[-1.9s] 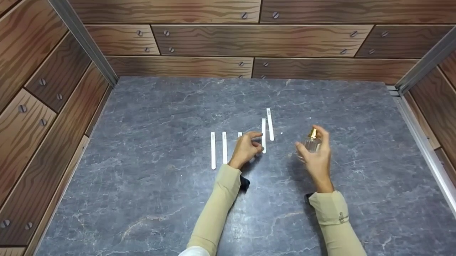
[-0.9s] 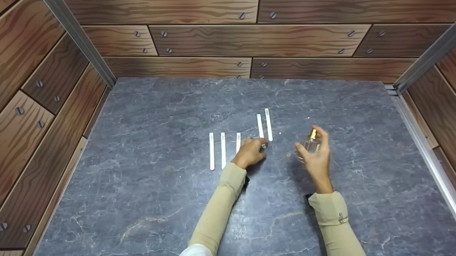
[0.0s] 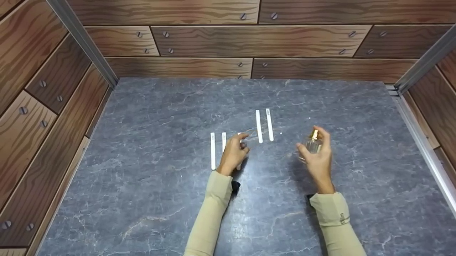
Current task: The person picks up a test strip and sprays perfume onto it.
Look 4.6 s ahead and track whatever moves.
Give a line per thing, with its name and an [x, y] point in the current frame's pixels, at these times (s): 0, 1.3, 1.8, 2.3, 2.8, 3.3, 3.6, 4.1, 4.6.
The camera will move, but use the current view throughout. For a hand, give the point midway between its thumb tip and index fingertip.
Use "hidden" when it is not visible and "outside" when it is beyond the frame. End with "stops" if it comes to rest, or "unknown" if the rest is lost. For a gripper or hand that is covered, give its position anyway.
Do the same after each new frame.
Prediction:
white paper test strip: [240, 147] [240, 147] [240, 151] [241, 150] [241, 151] [242, 145] [246, 143] [249, 140] [251, 141]
left hand: [254, 144] [244, 154] [245, 157] [245, 157] [245, 158] [248, 159] [251, 156] [253, 153] [257, 155]

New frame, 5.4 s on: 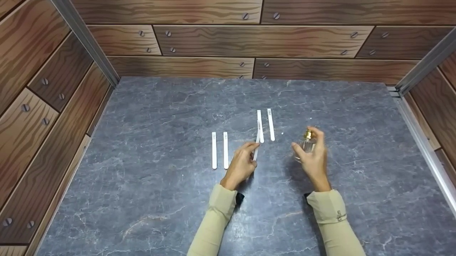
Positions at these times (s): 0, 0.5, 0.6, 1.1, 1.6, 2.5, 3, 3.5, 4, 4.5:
white paper test strip: [257, 139] [257, 139] [257, 139] [257, 138] [256, 138] [254, 133] [252, 131] [252, 130] [250, 127] [250, 125]
left hand: [261, 155] [261, 155] [261, 154] [261, 153] [260, 153] [261, 149] [261, 146] [261, 144] [259, 138] [256, 139]

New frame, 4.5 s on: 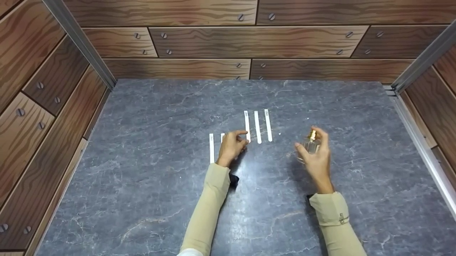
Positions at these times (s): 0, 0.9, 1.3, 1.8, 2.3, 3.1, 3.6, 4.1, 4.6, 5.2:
white paper test strip: [222, 137] [222, 137] [222, 137] [227, 149] [226, 148] [227, 150] [231, 151] [234, 147] [236, 143] [240, 139]
left hand: [253, 140] [238, 148] [232, 151] [231, 154] [231, 154] [230, 156] [234, 162] [237, 160] [242, 155] [247, 156]

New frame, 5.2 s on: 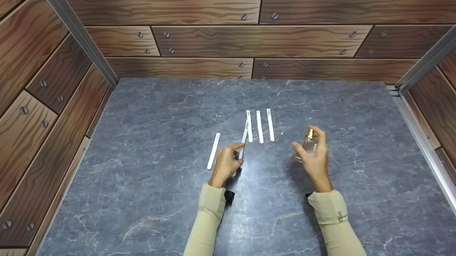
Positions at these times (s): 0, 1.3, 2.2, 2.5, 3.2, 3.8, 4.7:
white paper test strip: [244, 139] [256, 140] [259, 141] [257, 140] [248, 139] [240, 136] [236, 130]
left hand: [249, 155] [261, 155] [263, 157] [262, 156] [254, 155] [249, 151] [246, 143]

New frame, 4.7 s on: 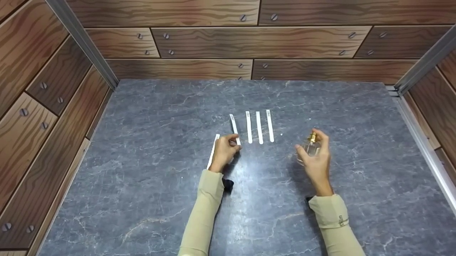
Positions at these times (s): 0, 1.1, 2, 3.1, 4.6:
white paper test strip: [213, 151] hidden [214, 150] [212, 150] [227, 141]
left hand: [245, 144] [230, 145] [220, 153] [218, 155] [233, 155]

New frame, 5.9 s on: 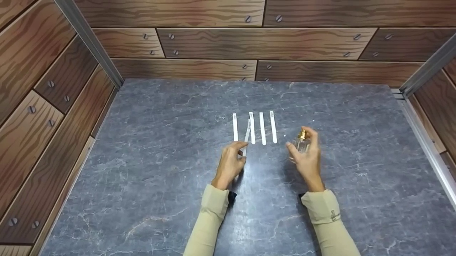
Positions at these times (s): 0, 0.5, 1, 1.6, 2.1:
glass perfume bottle with gold nozzle: [302, 144] [300, 143] [301, 144] [302, 144] [297, 151]
white paper test strip: [247, 137] [250, 140] [250, 139] [240, 137] [230, 132]
left hand: [252, 153] [255, 153] [255, 153] [246, 152] [237, 146]

